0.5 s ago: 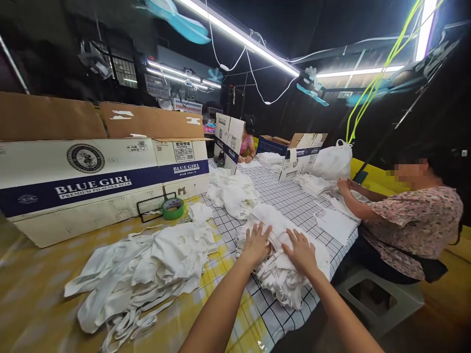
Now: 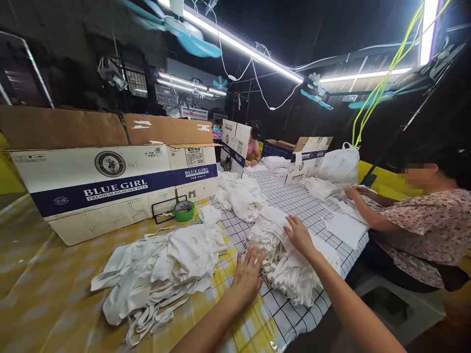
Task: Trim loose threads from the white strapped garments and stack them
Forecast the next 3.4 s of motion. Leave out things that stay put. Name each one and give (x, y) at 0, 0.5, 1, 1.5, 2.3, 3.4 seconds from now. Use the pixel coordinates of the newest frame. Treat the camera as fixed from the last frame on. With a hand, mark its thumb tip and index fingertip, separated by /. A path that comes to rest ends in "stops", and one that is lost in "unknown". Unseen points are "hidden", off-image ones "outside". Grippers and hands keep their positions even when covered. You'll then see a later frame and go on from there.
left hand: (262, 279)/(265, 254) (257, 232)/(260, 224) (263, 220)/(264, 226) (268, 221)/(267, 221) (266, 223)/(265, 224) (139, 321)/(143, 321)
right hand: (286, 226)/(286, 217) (281, 219)/(276, 215) (283, 224)/(280, 216) (284, 223)/(280, 216) (283, 223)/(281, 216) (205, 244)/(195, 244)

